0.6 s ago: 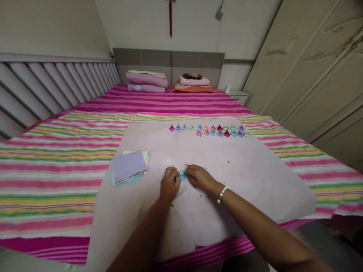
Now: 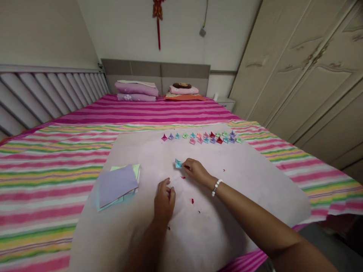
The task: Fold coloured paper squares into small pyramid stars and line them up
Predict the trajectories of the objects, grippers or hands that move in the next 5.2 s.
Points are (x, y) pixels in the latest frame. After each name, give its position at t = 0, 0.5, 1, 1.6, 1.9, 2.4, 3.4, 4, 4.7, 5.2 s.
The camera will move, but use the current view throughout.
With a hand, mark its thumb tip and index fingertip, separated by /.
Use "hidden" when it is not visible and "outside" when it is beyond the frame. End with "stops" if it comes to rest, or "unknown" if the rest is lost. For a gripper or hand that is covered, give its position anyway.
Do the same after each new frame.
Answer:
light blue paper star: (178, 164) (186, 143) stops
left hand: (171, 188)/(170, 179) (172, 188)/(173, 183) (172, 189)/(173, 183) (170, 189)/(172, 183) (159, 186)/(162, 182) (130, 189)/(124, 178) (131, 187)/(122, 179) stops
right hand: (184, 168)/(181, 170) (190, 147)/(186, 149) (188, 144)/(184, 145) (176, 183)/(173, 179) (176, 189)/(174, 184) stops

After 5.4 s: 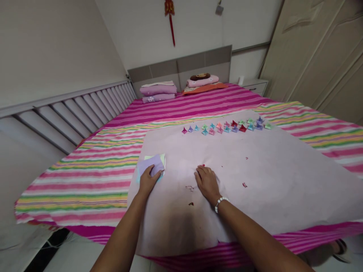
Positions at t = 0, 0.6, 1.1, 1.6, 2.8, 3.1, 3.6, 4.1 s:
lavender paper square: (151, 165) (150, 164) (150, 165) (149, 166) (147, 164) (146, 164) (135, 162) (153, 175)
left hand: (160, 170)/(155, 165) (159, 169)/(157, 165) (150, 166)/(153, 164) (159, 172)/(152, 165) (152, 166)/(151, 162) (147, 165)/(150, 162) (132, 165)/(136, 168) (141, 169)/(147, 166)

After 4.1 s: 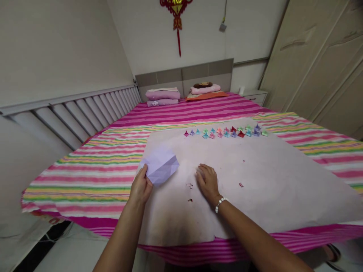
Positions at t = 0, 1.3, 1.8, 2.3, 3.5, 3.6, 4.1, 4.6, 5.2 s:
lavender paper square: (159, 166) (208, 198) (198, 195) (203, 196) (210, 194) (211, 195) (219, 203) (222, 210) (225, 218)
left hand: (147, 163)/(152, 162) (206, 196)/(208, 191) (202, 196)/(201, 188) (209, 203)/(210, 193) (216, 206)/(213, 205) (215, 207)/(205, 199) (214, 208)/(208, 194) (214, 207)/(212, 203) (219, 214)/(213, 213)
right hand: (198, 171)/(197, 167) (221, 203)/(221, 197) (225, 219)/(217, 200) (220, 217)/(217, 215) (216, 209)/(218, 207) (217, 208)/(218, 209) (215, 212)/(211, 203) (212, 208)/(216, 197) (222, 192)/(228, 201)

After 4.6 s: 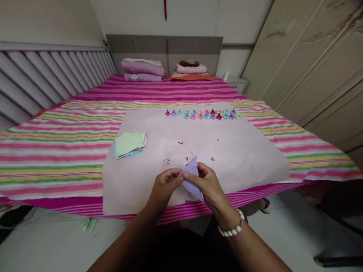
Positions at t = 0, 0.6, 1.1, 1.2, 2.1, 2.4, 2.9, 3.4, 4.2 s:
lavender paper square: (192, 177) (194, 183) (188, 171) (186, 170) (189, 180) (189, 177) (187, 176) (186, 179) (188, 166)
left hand: (185, 175)/(184, 172) (189, 180)/(185, 181) (182, 173)/(178, 174) (181, 172)/(177, 174) (183, 175)/(181, 180) (184, 174)/(181, 176) (189, 177)/(188, 169) stops
right hand: (183, 175)/(188, 166) (193, 162)/(198, 169) (185, 176)/(191, 181) (187, 174)/(191, 178) (191, 172)/(190, 172) (186, 177)/(187, 174) (188, 174)/(184, 174) (194, 175)/(189, 171) (191, 170)/(194, 173)

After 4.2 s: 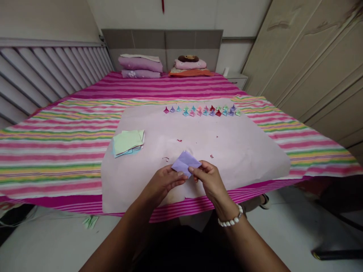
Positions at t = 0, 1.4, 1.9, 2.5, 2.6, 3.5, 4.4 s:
lavender paper square: (186, 164) (186, 169) (187, 169) (185, 169) (185, 169) (189, 170) (183, 173)
left hand: (185, 172)/(186, 167) (179, 172)/(181, 166) (176, 172)/(181, 170) (181, 175)/(181, 173) (183, 177)/(182, 174) (182, 176)/(180, 174) (182, 176)/(183, 171)
right hand: (188, 168)/(192, 171) (191, 167)/(190, 167) (192, 168)/(191, 167) (194, 168)/(188, 167) (190, 170)/(188, 168) (185, 172)/(188, 167) (183, 177)/(184, 167)

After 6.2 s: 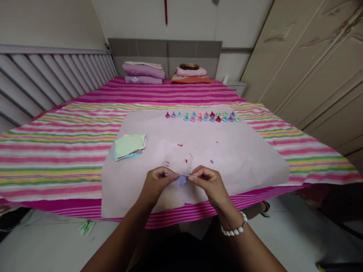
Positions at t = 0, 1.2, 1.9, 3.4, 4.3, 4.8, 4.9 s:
lavender paper square: (183, 178) (187, 179) (188, 183) (190, 174) (185, 170) (183, 167) (184, 167)
left hand: (179, 175)/(175, 177) (184, 181)/(178, 180) (184, 182)/(179, 181) (180, 179)/(191, 174) (187, 177)/(188, 180) (186, 172)/(184, 158) (186, 171)/(177, 152)
right hand: (189, 177)/(192, 178) (189, 174)/(188, 178) (189, 173)/(190, 178) (194, 174)/(188, 170) (190, 174)/(190, 170) (187, 175)/(189, 173) (188, 175)/(190, 174)

